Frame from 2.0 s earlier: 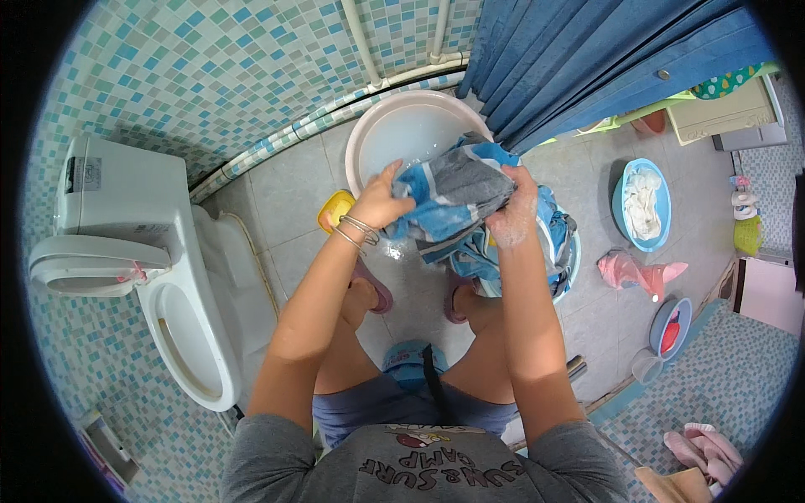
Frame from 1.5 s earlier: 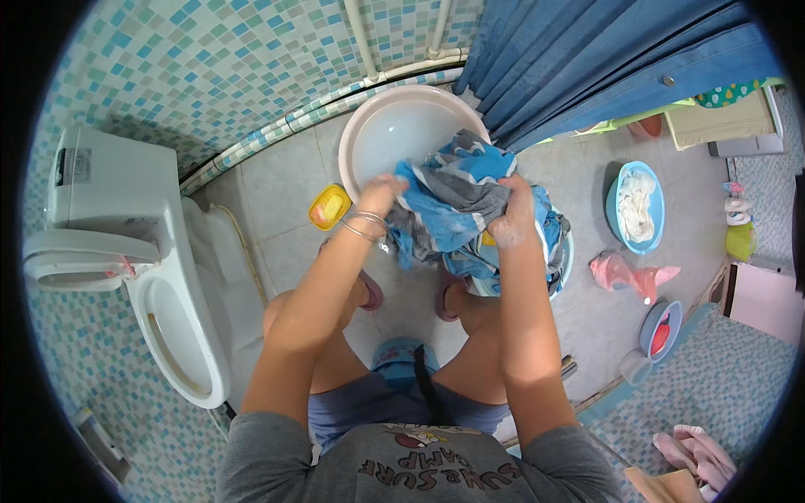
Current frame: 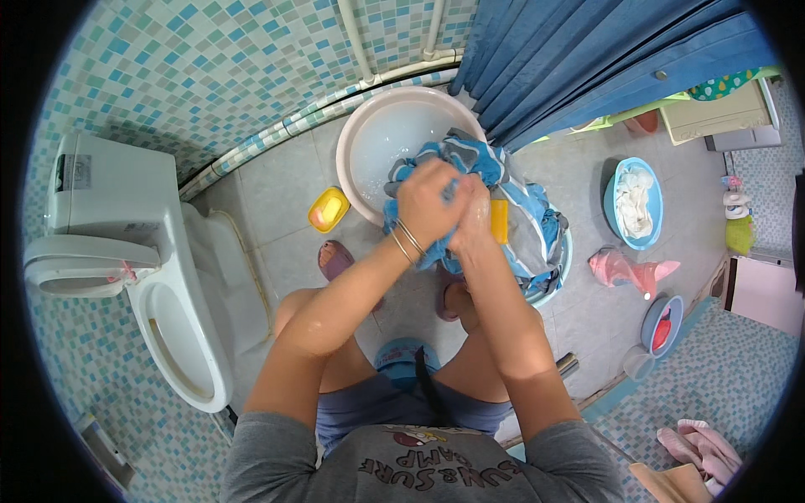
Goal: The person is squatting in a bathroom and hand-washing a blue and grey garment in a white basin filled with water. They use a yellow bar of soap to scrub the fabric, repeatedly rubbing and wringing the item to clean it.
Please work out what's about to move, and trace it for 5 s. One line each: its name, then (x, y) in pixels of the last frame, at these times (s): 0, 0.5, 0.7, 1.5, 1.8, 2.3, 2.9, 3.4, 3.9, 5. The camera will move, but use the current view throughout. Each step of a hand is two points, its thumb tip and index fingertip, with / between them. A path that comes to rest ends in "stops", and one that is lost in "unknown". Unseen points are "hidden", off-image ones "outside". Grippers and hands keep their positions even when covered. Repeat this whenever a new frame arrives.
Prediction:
blue and grey striped garment: (496, 195) (463, 205) (463, 197) (506, 202) (460, 200) (465, 200) (481, 193) (498, 195) (496, 193) (460, 191)
left hand: (462, 186)/(452, 179) (427, 210)/(420, 169) (438, 187)/(438, 153) (467, 201)/(466, 194) (431, 162)/(429, 151) (401, 201)/(398, 176) (439, 169)/(412, 121) (457, 190)/(453, 171) (463, 197)/(454, 189) (369, 176)/(379, 155)
right hand: (463, 176)/(447, 173) (503, 163)/(480, 149) (491, 166)/(469, 155) (472, 168)/(455, 172) (484, 168)/(460, 160) (520, 168)/(498, 147) (451, 168)/(430, 165) (466, 165)/(441, 165) (471, 165)/(454, 164) (493, 179)/(485, 171)

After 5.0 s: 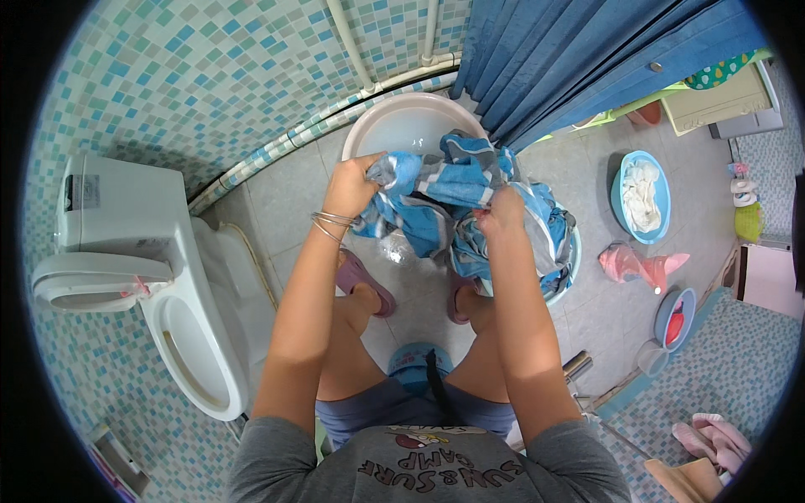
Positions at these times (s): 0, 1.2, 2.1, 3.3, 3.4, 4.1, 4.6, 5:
blue and grey striped garment: (465, 195) (518, 205) (477, 208) (499, 201) (468, 207) (511, 205) (468, 210) (471, 211)
left hand: (374, 184)/(384, 163) (486, 200)/(474, 188) (436, 233)/(441, 176) (439, 170)/(436, 174) (420, 164)/(435, 173) (472, 182)/(457, 183) (412, 158)/(424, 168) (441, 187)/(461, 198)
right hand: (498, 181)/(490, 174) (489, 171)/(466, 168) (509, 165)/(488, 152) (467, 176)/(455, 180) (468, 183)/(456, 182) (471, 175)/(457, 174) (491, 169)/(476, 166) (492, 172)/(479, 165)

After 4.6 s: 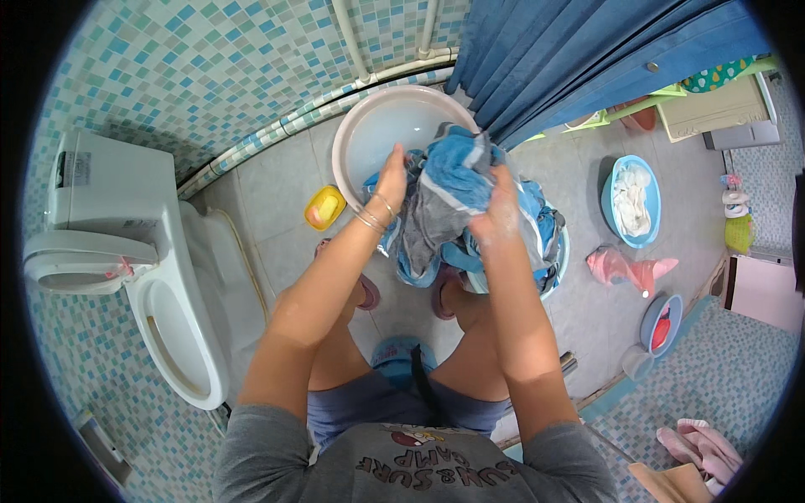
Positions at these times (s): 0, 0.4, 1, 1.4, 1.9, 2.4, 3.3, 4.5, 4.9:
blue and grey striped garment: (459, 201) (462, 203) (445, 204) (459, 201) (505, 197) (495, 194) (475, 189) (474, 192) (471, 185)
left hand: (406, 147)/(418, 158) (434, 178)/(453, 190) (371, 130)/(372, 122) (408, 170)/(414, 159) (460, 194)/(464, 179) (454, 182)/(451, 167) (451, 187)/(446, 159) (431, 219)/(418, 195) (427, 161)/(436, 148)
right hand: (485, 162)/(470, 157) (486, 164)/(473, 157) (458, 181)/(463, 175) (509, 156)/(477, 153) (470, 167)/(454, 169) (466, 158)/(452, 162) (459, 168)/(444, 165) (495, 174)/(482, 164) (485, 174)/(472, 166)

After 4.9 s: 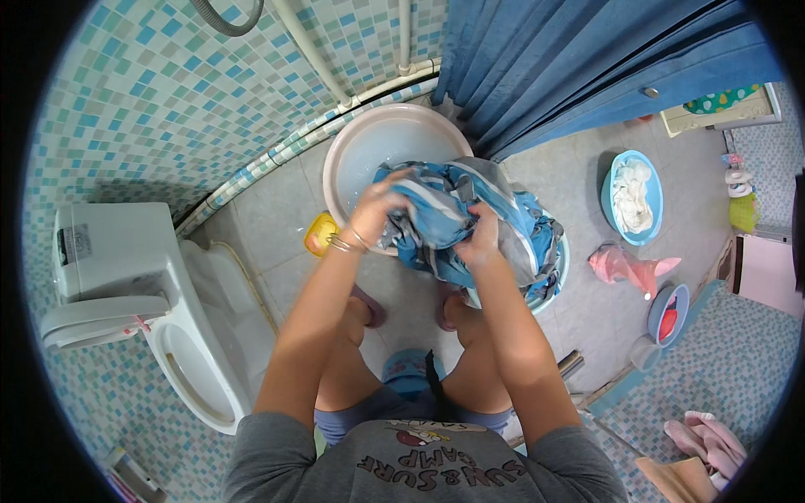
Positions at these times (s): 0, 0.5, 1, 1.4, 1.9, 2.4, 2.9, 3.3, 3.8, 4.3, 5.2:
blue and grey striped garment: (459, 216) (482, 206) (478, 207) (459, 218) (471, 217) (472, 208) (457, 224) (454, 223) (488, 213) (479, 207) (475, 218)
left hand: (410, 201)/(419, 183) (459, 224)/(452, 217) (425, 211)/(421, 203) (405, 234)/(402, 212) (453, 208)/(443, 206) (431, 187)/(426, 194) (421, 221)/(419, 195) (376, 212)/(383, 191) (451, 235)/(458, 209) (451, 209)/(443, 208) (447, 218)/(444, 198)
right hand: (473, 202)/(459, 194) (455, 199)/(439, 197) (447, 198)/(439, 201) (479, 205)/(467, 192) (456, 199)/(435, 197) (446, 192)/(431, 195) (465, 199)/(458, 196) (488, 203)/(487, 198) (464, 191)/(451, 191) (450, 201)/(439, 205) (477, 192)/(454, 185)

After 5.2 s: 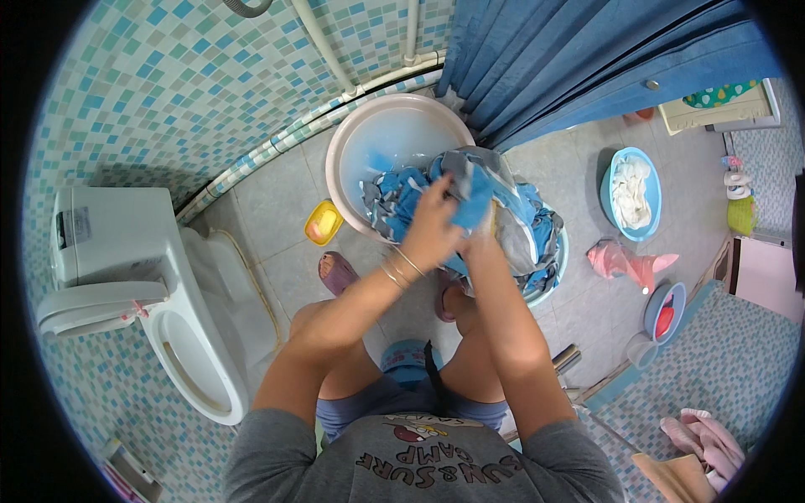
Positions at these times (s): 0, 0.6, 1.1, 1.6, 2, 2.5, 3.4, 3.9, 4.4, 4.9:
blue and grey striped garment: (475, 205) (466, 198) (452, 210) (458, 212) (462, 213) (453, 210) (447, 210) (470, 210) (477, 200) (461, 209)
left hand: (448, 204)/(445, 184) (436, 178)/(427, 168) (386, 158)/(405, 170) (397, 194)/(404, 178) (386, 192)/(384, 195) (393, 204)/(384, 197) (376, 167)/(378, 174) (423, 181)/(417, 186) (464, 197)/(455, 203) (414, 211)/(407, 191)
right hand: (477, 180)/(454, 173) (448, 183)/(428, 180) (468, 182)/(443, 174) (492, 175)/(464, 174) (488, 185)/(474, 189) (469, 195)/(464, 191) (461, 200)/(463, 200) (439, 183)/(429, 192) (448, 192)/(437, 194) (502, 170)/(483, 167)

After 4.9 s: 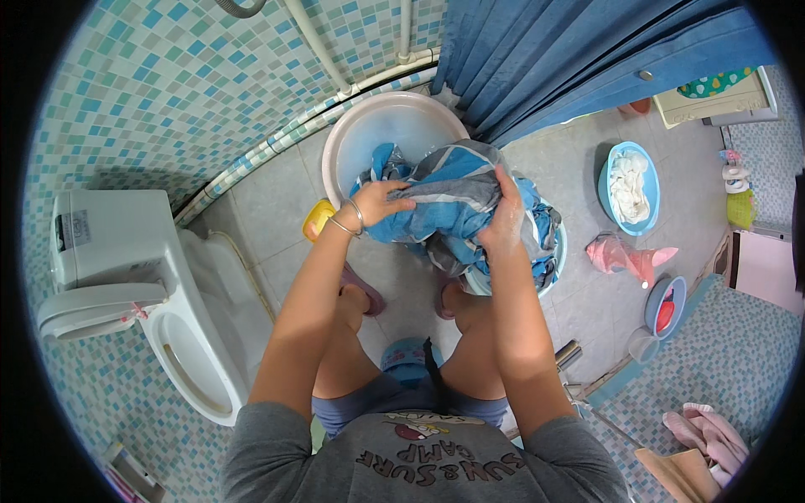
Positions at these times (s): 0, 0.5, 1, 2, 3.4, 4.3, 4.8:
blue and grey striped garment: (459, 205) (451, 204) (465, 183) (459, 200) (461, 205) (452, 204) (480, 182)
left hand: (413, 207)/(406, 188) (377, 156)/(385, 148) (471, 203)/(466, 201) (390, 172)/(394, 157) (420, 226)/(413, 205) (429, 195)/(433, 176) (462, 197)/(454, 189)
right hand: (500, 166)/(481, 162) (476, 172)/(455, 173) (467, 180)/(453, 176) (499, 171)/(479, 165) (488, 180)/(483, 184) (461, 182)/(463, 178) (460, 197)/(456, 200)

